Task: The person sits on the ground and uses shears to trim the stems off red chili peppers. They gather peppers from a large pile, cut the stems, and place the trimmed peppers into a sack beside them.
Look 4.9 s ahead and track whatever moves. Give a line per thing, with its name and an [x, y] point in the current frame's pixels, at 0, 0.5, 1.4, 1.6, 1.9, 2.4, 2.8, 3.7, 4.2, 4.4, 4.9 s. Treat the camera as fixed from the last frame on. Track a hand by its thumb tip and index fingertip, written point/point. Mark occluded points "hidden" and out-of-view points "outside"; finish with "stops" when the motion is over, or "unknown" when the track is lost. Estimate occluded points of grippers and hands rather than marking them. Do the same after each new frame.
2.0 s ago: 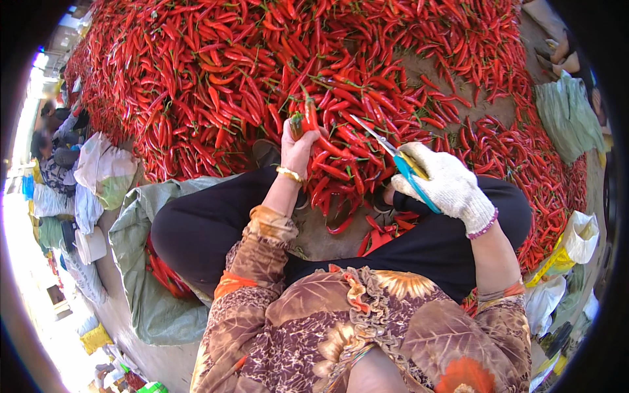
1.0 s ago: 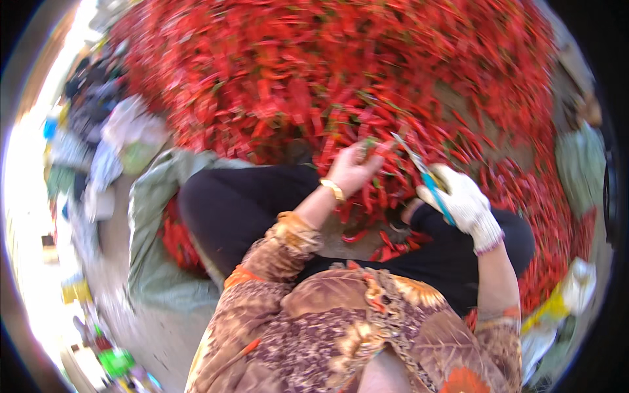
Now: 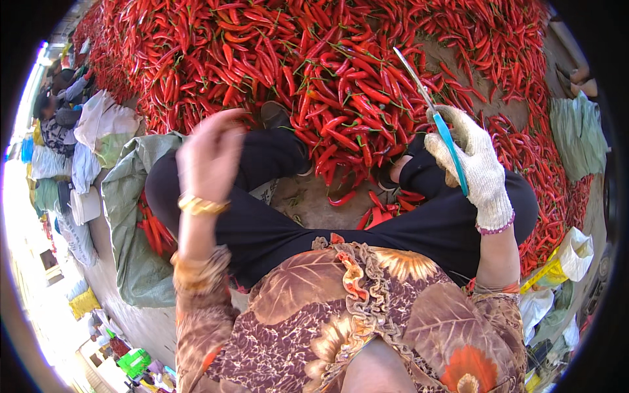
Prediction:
teal and yellow shears: [435, 114] [435, 116] [408, 135] [406, 136] [406, 134] [431, 106] [422, 109] [410, 129] [422, 112] [422, 112] [426, 106]
small bunch of red chilies: hidden hidden [353, 103] [353, 104] [361, 107] [334, 114] [352, 132] [360, 107] [351, 129] [358, 141] [358, 142]
left hand: [233, 138]/[232, 120] [327, 127]/[342, 122] [355, 114]/[361, 103] [356, 115]/[362, 105] [364, 119]/[371, 111] [343, 120]/[342, 108] [352, 136]/[358, 121] [366, 112]/[365, 96] [348, 132]/[359, 122] [352, 137]/[361, 134] [352, 145]/[363, 140]
right hand: [426, 139]/[432, 120] [425, 138]/[435, 118] [404, 161]/[422, 133] [402, 160]/[421, 133] [401, 154]/[418, 135] [419, 127]/[433, 113] [417, 131]/[428, 111] [405, 147]/[425, 131] [414, 131]/[430, 116] [413, 129]/[429, 112] [417, 126]/[432, 107]

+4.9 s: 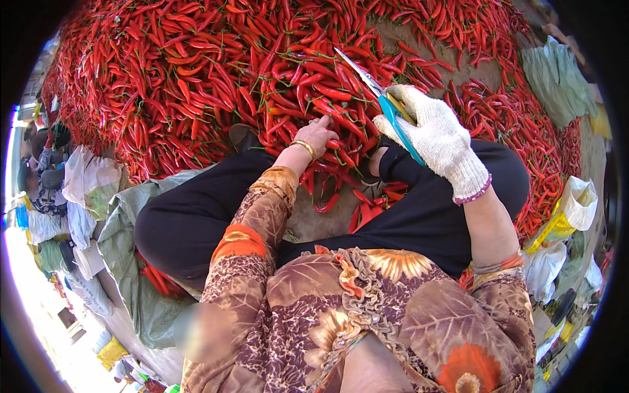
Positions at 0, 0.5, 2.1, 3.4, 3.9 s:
teal and yellow shears: [383, 97] [389, 108] [386, 128] [387, 118] [389, 117]
small bunch of red chilies: [331, 143] [314, 104] [98, 265] hidden hidden
left hand: [326, 148]/[336, 140] [327, 105]/[328, 98] [105, 258]/[91, 252] [304, 179]/[296, 173] [300, 169]/[290, 164]
right hand: [377, 122]/[391, 96] [383, 132]/[400, 105] [384, 151]/[391, 119] [385, 147]/[396, 110] [386, 145]/[398, 108]

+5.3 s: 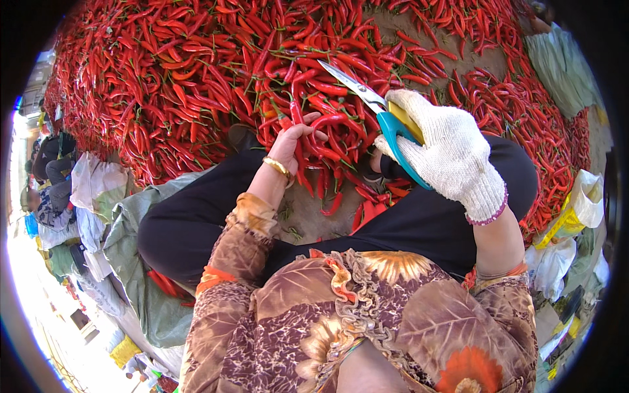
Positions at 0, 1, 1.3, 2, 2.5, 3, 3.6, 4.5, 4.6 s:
teal and yellow shears: [384, 112] [380, 115] [379, 117] [378, 122] [379, 124] [382, 122] [375, 126] [398, 91] [400, 91]
bunch of red chilies: [294, 122] [323, 126] [337, 161] [363, 193] [366, 189] [355, 182] [345, 176] [335, 137] [331, 135]
left hand: [309, 129]/[318, 118] [319, 126]/[319, 121] [324, 154]/[327, 152] [350, 202]/[363, 186] [364, 200]/[367, 180] [349, 185]/[356, 177] [342, 163]/[341, 160] [329, 158]/[329, 128] [325, 153]/[320, 123]
right hand: [386, 142]/[396, 101] [381, 145]/[390, 102] [381, 148]/[390, 102] [382, 153]/[388, 107] [384, 151]/[386, 106] [387, 149]/[391, 104] [383, 144]/[388, 111] [392, 124]/[391, 93] [397, 119]/[395, 93]

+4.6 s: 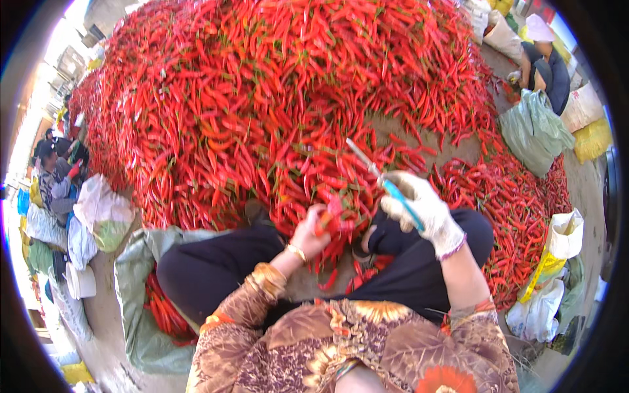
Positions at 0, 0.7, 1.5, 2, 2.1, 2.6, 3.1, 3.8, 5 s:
teal and yellow shears: [385, 182] [360, 220] [357, 222] [364, 209] [361, 213] [364, 214] [357, 226] [354, 224] [341, 233]
bunch of red chilies: [332, 218] [283, 203] [282, 205] [293, 209] [297, 212] [304, 214] [301, 211] [306, 213] [311, 213]
left hand: [326, 233]/[325, 208] [299, 215]/[298, 204] [297, 216]/[301, 203] [305, 223]/[307, 211] [308, 226]/[311, 214] [313, 231]/[317, 219] [299, 219]/[289, 196] [291, 217]/[290, 194] [315, 224]/[308, 209]
right hand: [382, 200]/[382, 184] [359, 243]/[363, 211] [356, 246]/[362, 214] [359, 232]/[365, 206] [357, 237]/[365, 205] [362, 242]/[367, 206] [356, 256]/[362, 219] [352, 247]/[358, 227] [345, 259]/[348, 220]

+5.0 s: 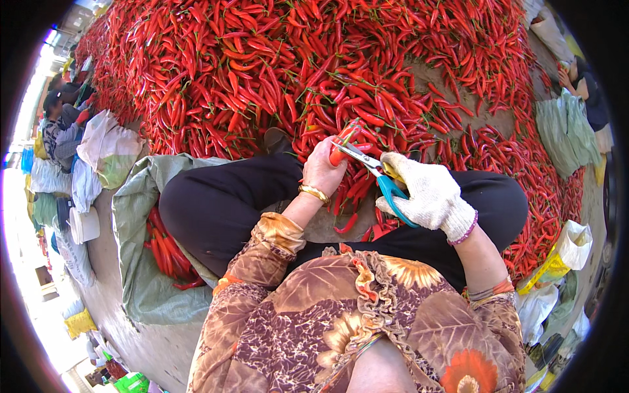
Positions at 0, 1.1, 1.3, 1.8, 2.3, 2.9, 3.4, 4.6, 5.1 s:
teal and yellow shears: [380, 173] [445, 138] [451, 140] [462, 150] [483, 150] [474, 154] [468, 153] [459, 154] [458, 156]
bunch of red chilies: hidden hidden hidden hidden [366, 119] [337, 121] [343, 128] [345, 140] [346, 159]
left hand: [344, 160]/[338, 143] [154, 218]/[142, 203] [295, 148]/[300, 136] [370, 145]/[370, 155] [359, 124]/[364, 111] [342, 129]/[334, 116] [355, 135]/[330, 121] [335, 140]/[345, 135] [345, 157]/[354, 144]
right hand: [382, 203]/[389, 160] [430, 165]/[439, 131] [435, 164]/[447, 131] [443, 175]/[458, 134] [462, 174]/[481, 127] [459, 178]/[475, 131] [454, 182]/[470, 134] [449, 180]/[463, 132] [450, 182]/[464, 133]

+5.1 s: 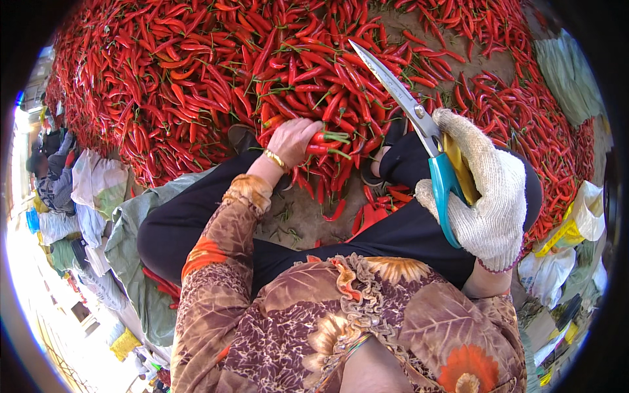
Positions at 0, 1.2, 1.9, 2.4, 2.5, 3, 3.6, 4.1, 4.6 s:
teal and yellow shears: [437, 150] [438, 145] [406, 129] [358, 170] [358, 167] [364, 161] [346, 168] [362, 149] [341, 169]
bunch of red chilies: [316, 143] [318, 116] [288, 131] [288, 159] [290, 157] [272, 152] [307, 158] [283, 149] [291, 145]
left hand: [315, 141]/[321, 125] [317, 124]/[316, 103] [309, 140]/[313, 123] [310, 176]/[306, 153] [311, 176]/[305, 156] [295, 161]/[279, 147] [315, 159]/[296, 140] [298, 150]/[285, 145] [309, 156]/[291, 148]
right hand: [428, 186]/[443, 117] [430, 180]/[445, 112] [399, 165]/[409, 112] [361, 217]/[367, 154] [360, 209]/[368, 152] [368, 201]/[369, 141] [348, 209]/[357, 155] [355, 183]/[368, 140] [347, 209]/[353, 152]

